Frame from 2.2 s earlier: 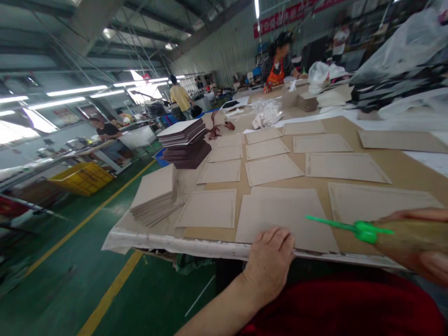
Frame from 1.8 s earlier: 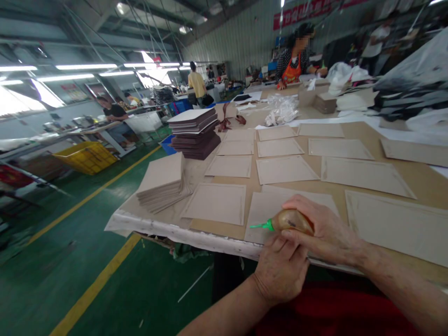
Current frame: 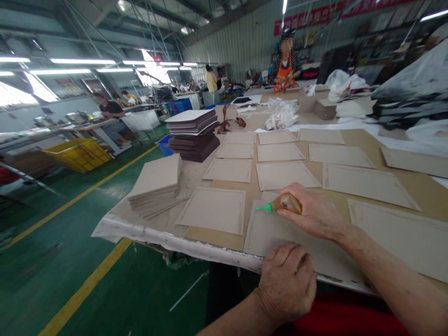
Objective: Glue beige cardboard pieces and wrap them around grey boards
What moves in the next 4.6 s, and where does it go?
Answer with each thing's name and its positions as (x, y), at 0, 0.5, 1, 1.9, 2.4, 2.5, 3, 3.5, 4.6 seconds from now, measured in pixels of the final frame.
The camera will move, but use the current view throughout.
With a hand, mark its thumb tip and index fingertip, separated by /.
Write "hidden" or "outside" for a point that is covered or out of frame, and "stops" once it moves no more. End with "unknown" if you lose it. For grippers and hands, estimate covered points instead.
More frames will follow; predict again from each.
glue bottle with green nozzle: (284, 203) (344, 211) (283, 194) (349, 198) (302, 192) (317, 193) (374, 209) (417, 260) (391, 227)
left hand: (317, 276)/(313, 260) (312, 275)/(315, 260) (311, 271)/(314, 261) (310, 272)/(315, 259) (308, 270)/(314, 257) (308, 270)/(314, 257) (309, 270)/(316, 258) (309, 270)/(317, 259) (311, 266)/(317, 256)
right hand: (282, 210)/(283, 200) (337, 210)/(342, 200) (278, 201)/(279, 192) (337, 204)/(344, 195) (295, 201)/(300, 189) (310, 202)/(314, 191) (362, 214)/(365, 203) (406, 271)/(403, 252) (377, 232)/(381, 221)

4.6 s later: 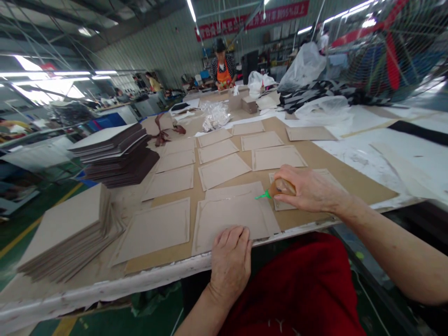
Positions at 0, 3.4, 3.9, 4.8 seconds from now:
glue bottle with green nozzle: (281, 189) hidden hidden (274, 218)
beige cardboard piece: (234, 219) (321, 156) stops
beige cardboard piece: (232, 190) (240, 217) stops
left hand: (248, 242)/(250, 231) (240, 247)/(242, 237) (239, 250)/(244, 243) (250, 264)/(242, 244)

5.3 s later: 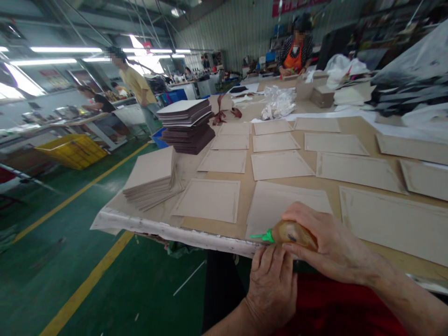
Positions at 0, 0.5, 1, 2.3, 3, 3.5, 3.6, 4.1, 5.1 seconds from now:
glue bottle with green nozzle: (290, 234) (287, 233) (284, 205) (283, 181) (309, 184) (368, 190) (364, 192) (394, 225) (446, 282)
beige cardboard piece: (290, 213) (291, 213) (294, 219) (292, 221) (288, 221) (288, 222) (289, 222) (287, 220) (287, 218)
left hand: (296, 275)/(291, 250) (296, 275)/(290, 250) (296, 272)/(291, 246) (292, 265)/(290, 245) (290, 262)/(290, 245) (291, 261)/(290, 245) stops
right hand: (287, 237)/(283, 225) (284, 237)/(279, 226) (282, 210)/(280, 199) (281, 188)/(285, 179) (304, 191)/(308, 181) (355, 195)/(364, 188) (355, 197)/(363, 189) (382, 232)/(383, 219) (433, 292)/(428, 268)

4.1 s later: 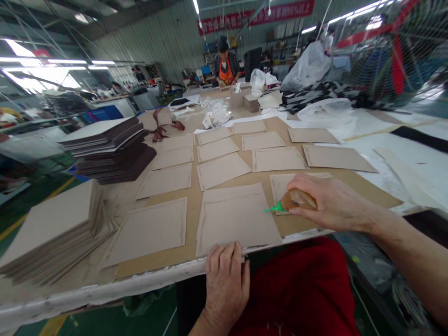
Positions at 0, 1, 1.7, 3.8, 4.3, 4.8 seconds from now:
glue bottle with green nozzle: (296, 201) (323, 232) (326, 231) hidden (349, 234) (331, 226)
beige cardboard piece: (237, 222) (237, 220) (236, 220) (440, 199) (372, 191) (372, 191)
beige cardboard piece: (232, 191) (232, 191) (232, 191) (232, 191) (237, 210) (236, 222)
left hand: (243, 260)/(240, 245) (244, 259)/(241, 244) (247, 252)/(243, 237) outside (238, 245)/(239, 231) (243, 253)/(243, 245)
right hand: (291, 209)/(290, 198) (319, 243)/(314, 227) (324, 245)/(317, 224) unknown

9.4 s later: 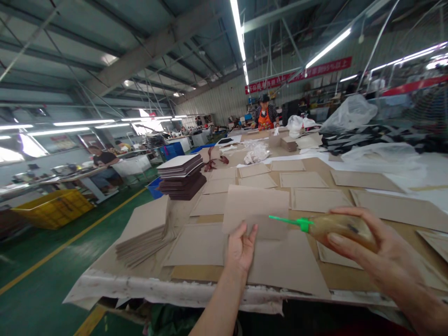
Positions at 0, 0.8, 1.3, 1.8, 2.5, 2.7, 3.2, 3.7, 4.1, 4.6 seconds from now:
glue bottle with green nozzle: (337, 230) (255, 230) (255, 216) (263, 190) (315, 197) (321, 199) (325, 248) (330, 255) (333, 215) (313, 223)
left hand: (245, 223)/(239, 221) (254, 227)/(251, 224) (252, 223)/(250, 219) (253, 223)/(250, 220) (252, 223)/(249, 223) (252, 223)/(248, 222) (248, 223)/(243, 219) (250, 223)/(245, 220) (253, 224)/(248, 221) (257, 224)/(251, 222)
right hand: (330, 234)/(332, 217) (254, 236)/(250, 223) (254, 221)/(250, 212) (260, 194)/(261, 187) (308, 200)/(312, 193) (314, 201)/(318, 194) (320, 251)/(315, 238) (326, 257)/(321, 246) (327, 220)/(328, 209) (305, 228)/(306, 213)

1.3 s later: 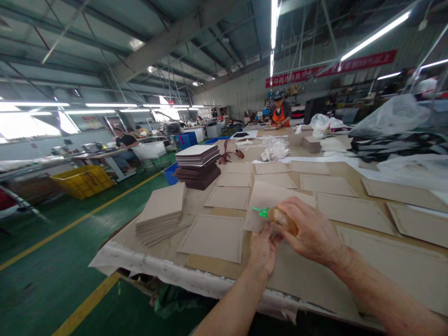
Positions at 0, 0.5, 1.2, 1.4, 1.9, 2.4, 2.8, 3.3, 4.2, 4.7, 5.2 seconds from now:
glue bottle with green nozzle: (281, 217) (294, 190) (355, 206) (363, 210) (362, 266) (371, 275) (379, 231) (355, 236) (310, 217) outside hidden
beige cardboard piece: (280, 208) (280, 213) (281, 212) (280, 212) (275, 211) (278, 212) (281, 215) (285, 214) (285, 212) (410, 260) outside
left hand: (272, 223)/(268, 218) (274, 223)/(269, 220) (272, 223)/(268, 222) (271, 223)/(267, 222) (266, 222)/(261, 218) (269, 223)/(263, 219) (272, 224)/(266, 220) (278, 225)/(271, 222) (285, 230)/(279, 223) unknown
right hand: (279, 222)/(276, 212) (289, 194)/(292, 186) (345, 208)/(350, 201) (353, 211)/(358, 204) (354, 268)/(350, 252) (365, 277)/(359, 263) (370, 235)/(373, 222) (344, 240)/(345, 223) (298, 220)/(299, 207) outside unknown

